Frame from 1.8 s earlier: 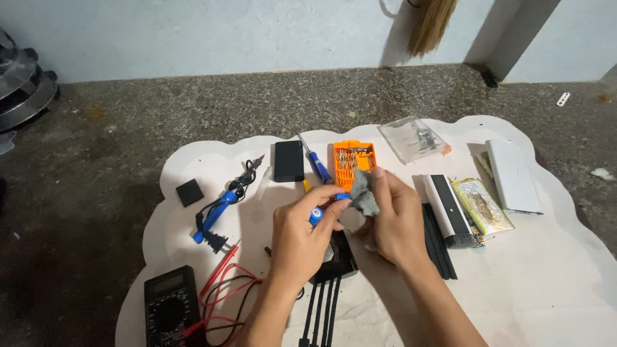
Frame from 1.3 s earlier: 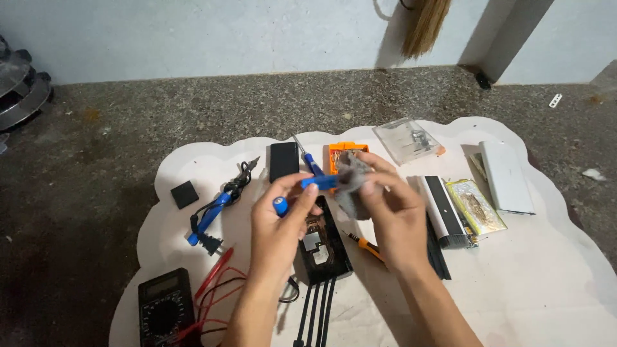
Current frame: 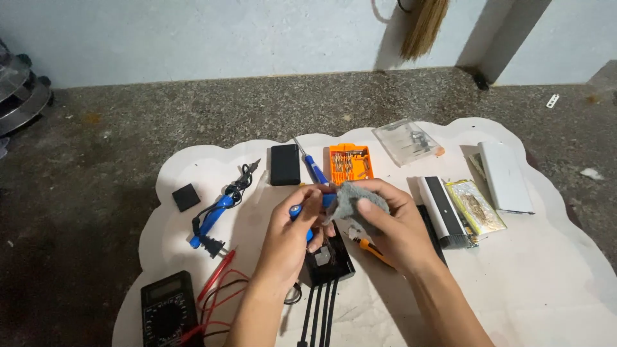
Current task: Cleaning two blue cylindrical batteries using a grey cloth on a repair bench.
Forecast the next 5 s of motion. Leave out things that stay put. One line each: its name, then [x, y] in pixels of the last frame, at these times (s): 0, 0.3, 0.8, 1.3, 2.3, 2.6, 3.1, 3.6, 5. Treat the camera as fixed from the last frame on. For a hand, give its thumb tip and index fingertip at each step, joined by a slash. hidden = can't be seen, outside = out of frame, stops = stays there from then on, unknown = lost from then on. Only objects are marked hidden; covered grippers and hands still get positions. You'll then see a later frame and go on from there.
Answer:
grey cloth: [357, 201] [361, 209] [360, 213] [360, 215] [320, 233] [322, 231] [363, 208] [368, 205] [349, 216]
blue cylindrical battery: [301, 222] [300, 222] [297, 216] [299, 221] [290, 175] [294, 181] [278, 210] [298, 232] [317, 243]
blue cylindrical battery: [328, 200] [331, 203] [330, 203] [332, 204] [294, 216] [295, 218] [327, 192] [310, 200] [321, 207]
left hand: [320, 193]/[336, 193] [319, 194]/[333, 197] [320, 192]/[333, 197] [321, 194]/[333, 199] [269, 184]/[290, 174] [274, 186]/[292, 179] [262, 190]/[263, 182] [292, 184]/[312, 195] [310, 190]/[324, 199]
right hand: [360, 205]/[350, 192] [354, 209]/[349, 193] [346, 219]/[353, 201] [350, 214]/[352, 201] [305, 235]/[302, 216] [306, 234]/[305, 216] [342, 206]/[339, 184] [362, 197]/[347, 177] [330, 208]/[321, 205]

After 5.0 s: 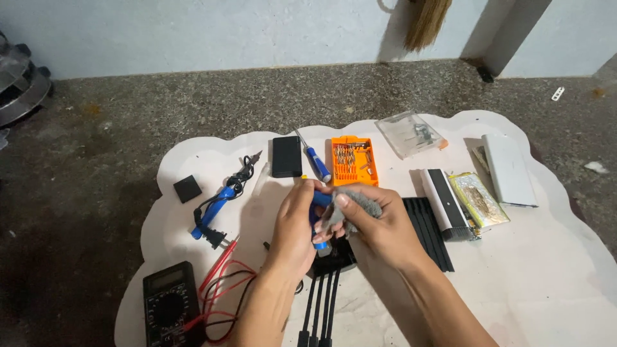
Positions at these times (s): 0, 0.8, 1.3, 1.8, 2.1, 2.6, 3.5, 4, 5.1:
grey cloth: [351, 207] [377, 207] [359, 217] [360, 216] [359, 214] [340, 224] [356, 208] [361, 204] [386, 185]
blue cylindrical battery: [318, 234] [313, 228] [316, 229] [316, 230] [314, 229] [284, 177] [317, 178] [318, 179] [316, 212]
blue cylindrical battery: [322, 199] [319, 199] [326, 205] [325, 206] [326, 203] [304, 208] [310, 204] [332, 195] [347, 192]
left hand: [311, 181]/[326, 190] [307, 178]/[320, 187] [309, 182]/[324, 192] [312, 183]/[326, 193] [309, 183]/[323, 193] [268, 178]/[293, 182] [291, 176]/[311, 171] [292, 175]/[319, 175] [345, 204]/[350, 184]
right hand: [331, 199]/[322, 196] [369, 199]/[354, 187] [337, 212]/[329, 196] [334, 218]/[329, 200] [341, 211]/[333, 193] [316, 226]/[316, 213] [328, 208]/[328, 196] [319, 208]/[326, 196] [390, 168]/[375, 161]

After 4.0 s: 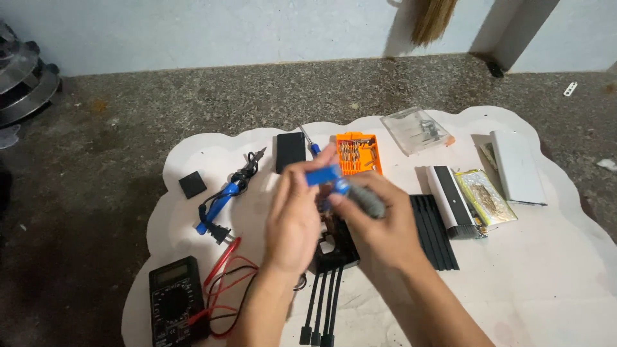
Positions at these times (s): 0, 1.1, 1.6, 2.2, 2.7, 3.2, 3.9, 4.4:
grey cloth: [365, 200] [394, 181] [349, 200] [405, 171] [370, 197] [367, 211] stops
blue cylindrical battery: [322, 175] [320, 209] [318, 237] [322, 238] [277, 210] [276, 203] [273, 194] [294, 203]
blue cylindrical battery: [336, 192] [351, 188] [365, 181] [349, 199] [259, 166] [281, 184] [291, 166] [324, 181]
left hand: [296, 171]/[323, 171] [349, 201]/[355, 181] [335, 190]/[349, 186] [331, 188]/[346, 198] [260, 161]/[282, 171] [287, 186]/[284, 190] [294, 177]/[295, 162] [329, 193]/[330, 168]
right hand: [324, 205]/[331, 192] [395, 165]/[380, 158] [350, 192]/[331, 165] [404, 161]/[396, 128] [357, 186]/[354, 188] [476, 200]/[478, 195] [458, 192]/[461, 188] [366, 167]/[371, 161]

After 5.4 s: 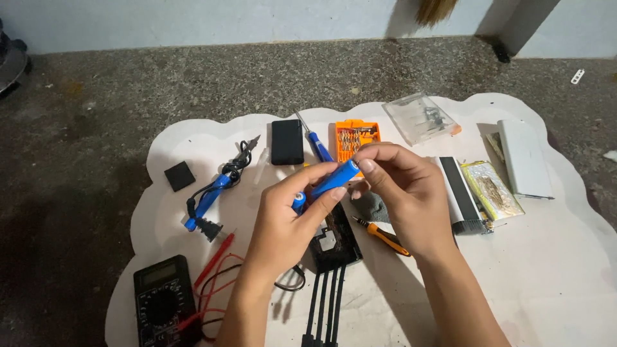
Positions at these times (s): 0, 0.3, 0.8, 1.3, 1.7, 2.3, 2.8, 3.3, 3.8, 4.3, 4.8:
blue cylindrical battery: [299, 201] [299, 201] [300, 204] [300, 203] [299, 202] [297, 201] [299, 202] [299, 202] [299, 203] [310, 199] [308, 185]
blue cylindrical battery: [335, 180] [333, 180] [337, 183] [335, 183] [332, 180] [331, 177] [332, 178] [333, 178] [333, 177] [350, 166] [349, 169]
left hand: [340, 193]/[340, 166] [338, 192]/[338, 164] [340, 196]/[342, 168] [339, 193]/[341, 167] [336, 190]/[340, 166] [333, 187]/[336, 165] [334, 188]/[338, 166] [334, 189]/[337, 165] [334, 190]/[339, 167] [326, 197]/[323, 160] [331, 187]/[294, 163]
right hand: [363, 164]/[355, 162] [361, 164]/[352, 164] [360, 163]/[357, 162] [361, 166]/[356, 164] [359, 167]/[353, 165] [360, 171]/[353, 152] [353, 180]/[348, 160] [354, 179]/[351, 162] [347, 191]/[353, 148] [352, 179]/[355, 155] [350, 179]/[354, 153]

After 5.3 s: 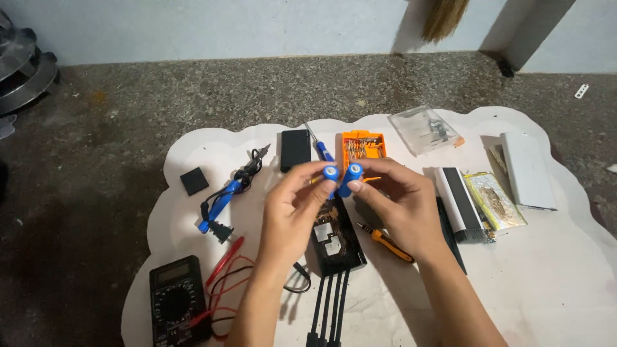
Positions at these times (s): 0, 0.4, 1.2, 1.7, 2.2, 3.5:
blue cylindrical battery: [330, 181] [330, 181] [337, 181] [349, 185] [468, 146] [470, 147]
blue cylindrical battery: [350, 179] [351, 180] [351, 183] [363, 184] [481, 149] [480, 152]
left hand: [331, 184]/[332, 162] [330, 185]/[333, 163] [343, 200]/[343, 156] [353, 204]/[339, 144] [356, 200]/[349, 159] [340, 192]/[337, 160]
right hand: [350, 189]/[354, 163] [351, 188]/[355, 163] [344, 193]/[353, 168] [349, 193]/[358, 155] [470, 151]/[487, 126] [476, 166]/[497, 130]

